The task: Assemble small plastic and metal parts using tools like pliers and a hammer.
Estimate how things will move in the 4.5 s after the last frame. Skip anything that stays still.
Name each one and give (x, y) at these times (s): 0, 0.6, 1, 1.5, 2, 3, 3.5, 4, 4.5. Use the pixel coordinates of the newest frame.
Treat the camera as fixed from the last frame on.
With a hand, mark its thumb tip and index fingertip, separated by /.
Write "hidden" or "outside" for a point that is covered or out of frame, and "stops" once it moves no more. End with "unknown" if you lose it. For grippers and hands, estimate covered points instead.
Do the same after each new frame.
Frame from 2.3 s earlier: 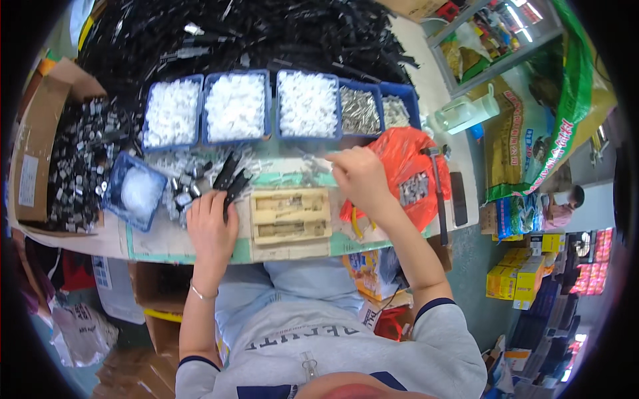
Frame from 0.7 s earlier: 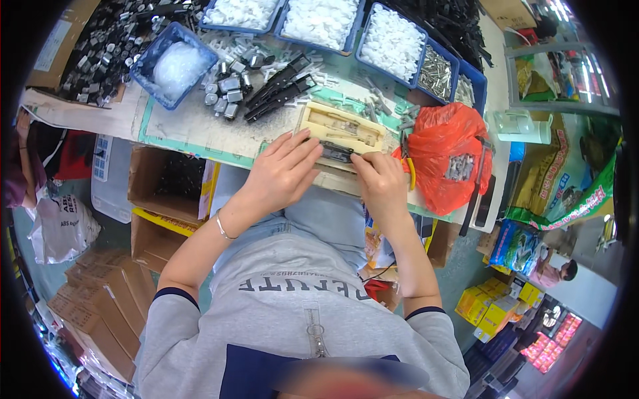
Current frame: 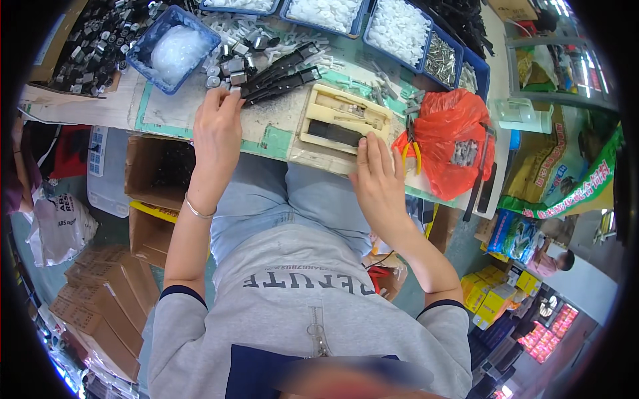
small silver motor: (225, 89) (243, 99) (260, 97) (325, 126) stops
small white plastic gear: hidden hidden hidden hidden hidden hidden (414, 34) (395, 94) (373, 125)
thin metal pin: hidden hidden hidden hidden hidden hidden (445, 58) (410, 101) (373, 125)
left hand: (242, 102)/(237, 93) (241, 113)/(241, 107) (256, 106)/(248, 90) (309, 142)/(323, 130) (301, 141)/(313, 132) (404, 49)/(408, 46) (412, 40)/(411, 36) (383, 90)/(390, 85) (358, 128)/(352, 115)
right hand: (358, 173)/(365, 140) (267, 54)/(259, 43) (276, 76)/(268, 63) (330, 143)/(333, 133) (349, 159)/(351, 152) (431, 64)/(432, 63) (444, 60)/(444, 58) (413, 103)/(428, 113) (378, 130)/(385, 130)

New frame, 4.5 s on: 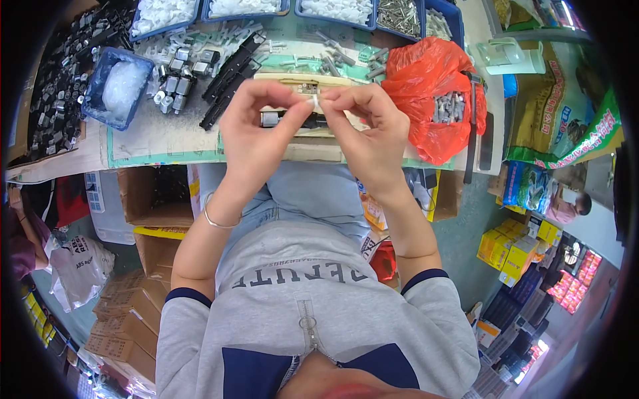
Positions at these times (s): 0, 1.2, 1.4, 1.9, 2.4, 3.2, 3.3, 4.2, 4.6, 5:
small white plastic gear: (316, 103) (291, 118) stops
small white plastic gear: hidden hidden hidden hidden (309, 64) (296, 163) (298, 136) (293, 122) stops
thin metal pin: hidden hidden hidden (398, 8) (316, 65) (299, 163) (303, 136) hidden hidden hidden
left hand: (305, 109)/(294, 98) (293, 138)/(291, 128) (270, 86)/(267, 71) outside/(253, 0) (297, 62)/(302, 65) (292, 165)/(279, 131) (288, 155)/(277, 121) (306, 164)/(298, 130) (290, 156)/(284, 127) (269, 104)/(257, 90)
right hand: (326, 106)/(335, 104) (384, 33)/(393, 32) (401, 18)/(403, 18) (400, 5)/(406, 7) (321, 72)/(341, 77) (310, 167)/(308, 159) (310, 145)/(311, 139) (305, 134)/(306, 126) (323, 120)/(324, 107) (396, 19)/(397, 13)

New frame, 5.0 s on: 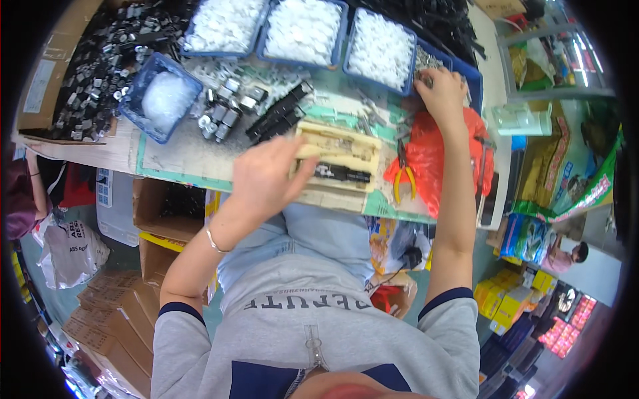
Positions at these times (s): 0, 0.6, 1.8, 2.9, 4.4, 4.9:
small white plastic gear: hidden hidden (343, 134) (337, 163) (336, 170) (334, 170)
thin metal pin: hidden hidden (351, 139) (341, 166) hidden hidden
left hand: (308, 152)/(299, 137) (234, 32)/(231, 33) (332, 142)/(335, 122) (330, 172)/(329, 136) (313, 188)/(324, 170) (320, 196)/(330, 181)
right hand: (424, 81)/(426, 75) (417, 78)/(417, 76) (352, 143)/(375, 149) (340, 173)/(351, 169) (350, 176)/(349, 173) (351, 183)/(347, 169)

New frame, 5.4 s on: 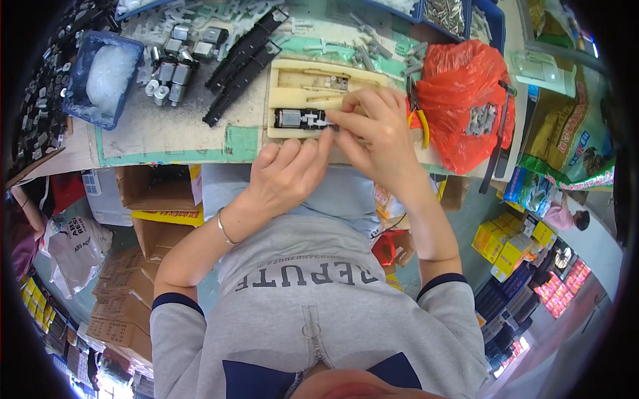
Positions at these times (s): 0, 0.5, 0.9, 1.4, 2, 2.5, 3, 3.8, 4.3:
gray plastic shaft: hidden hidden (378, 56) (380, 72) (370, 60) (384, 56) (365, 83) (306, 128) (363, 140)
white plastic fork piece: hidden hidden hidden (257, 26) (174, 138) (107, 87) (125, 90) (279, 126) (345, 134)
left hand: (316, 158)/(327, 136) (237, 31)/(229, 32) (241, 52)/(240, 52) (244, 35)/(254, 23) (169, 140)/(158, 120) (94, 101)/(94, 94) (108, 111)/(107, 96) (255, 123)/(259, 104) (317, 156)/(322, 134)
right hand: (342, 132)/(337, 116) (394, 60)/(395, 43) (383, 60)/(386, 52) (389, 73)/(387, 62) (376, 74)/(382, 57) (382, 73)/(390, 49) (357, 109)/(367, 68) (316, 162)/(319, 123) (366, 169)/(375, 148)

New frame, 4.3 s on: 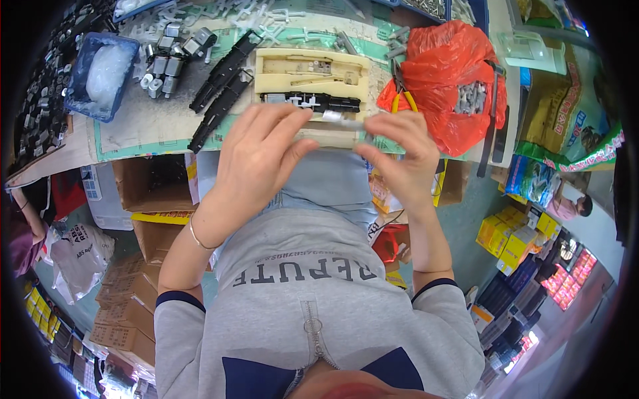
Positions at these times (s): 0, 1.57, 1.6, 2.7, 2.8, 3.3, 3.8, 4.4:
black plastic housing cover: (220, 110) (229, 92) (239, 94) (313, 101) (316, 101) (320, 102) stops
gray plastic shaft: (349, 122) (334, 104) (331, 105) hidden hidden hidden hidden hidden
white plastic fork piece: (332, 117) (318, 101) (318, 102) hidden hidden hidden hidden hidden
small black-handled mallet: (493, 110) (493, 110) (493, 110) (491, 93) (494, 93) (496, 99) (391, 105) (396, 114)
left hand: (304, 139)/(307, 116) (220, 125)/(212, 117) (230, 131)/(223, 122) (296, 115)/(302, 96) (299, 117)/(304, 97) (301, 113)/(307, 96) (295, 119)/(310, 97) (300, 111)/(306, 92)
right hand: (355, 150)/(362, 128) (347, 119)/(349, 99) (339, 125)/(340, 100) (487, 81)/(490, 78) (487, 78)/(492, 76) (501, 80)/(506, 80) (386, 120)/(390, 93) (380, 124)/(380, 100)

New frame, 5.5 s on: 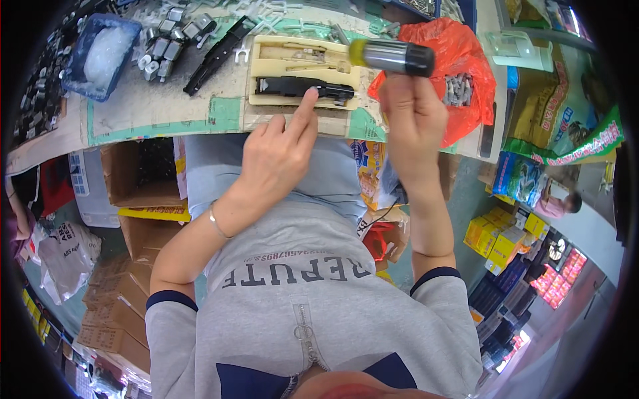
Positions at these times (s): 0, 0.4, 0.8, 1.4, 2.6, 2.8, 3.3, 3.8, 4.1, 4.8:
black plastic housing base: (305, 91) (305, 91) (305, 91) (305, 91) (301, 88) (289, 91) (307, 81) (187, 176) (148, 166) hidden
black plastic housing cover: (305, 87) (305, 87) (305, 87) (305, 87) (303, 83) (292, 87) (313, 77) (190, 174) (148, 163) hidden
small black-handled mallet: (395, 65) (312, 73) (278, 91) (488, 55) (480, 111) stops
yellow-handled pliers: (393, 87) (393, 87) (393, 87) (393, 87) (379, 118) (360, 121) (353, 118) (416, 104) (376, 94) (381, 105)
left hand: (297, 133)/(305, 117) (303, 140)/(300, 141) (306, 145)/(306, 138) (292, 139)/(308, 123) (327, 83)/(330, 57) (331, 84)/(341, 55) (327, 88)/(335, 60) (202, 191)/(208, 181) (169, 172)/(170, 170) (187, 168)/(183, 160)
right hand: (369, 84)/(365, 76) (321, 86)/(322, 74) (294, 99)/(293, 78) (480, 56)/(486, 62) (367, 149)/(380, 146) (350, 160)/(367, 153) (343, 154)/(359, 152) (410, 112)/(421, 117) (388, 89)/(400, 85) outside

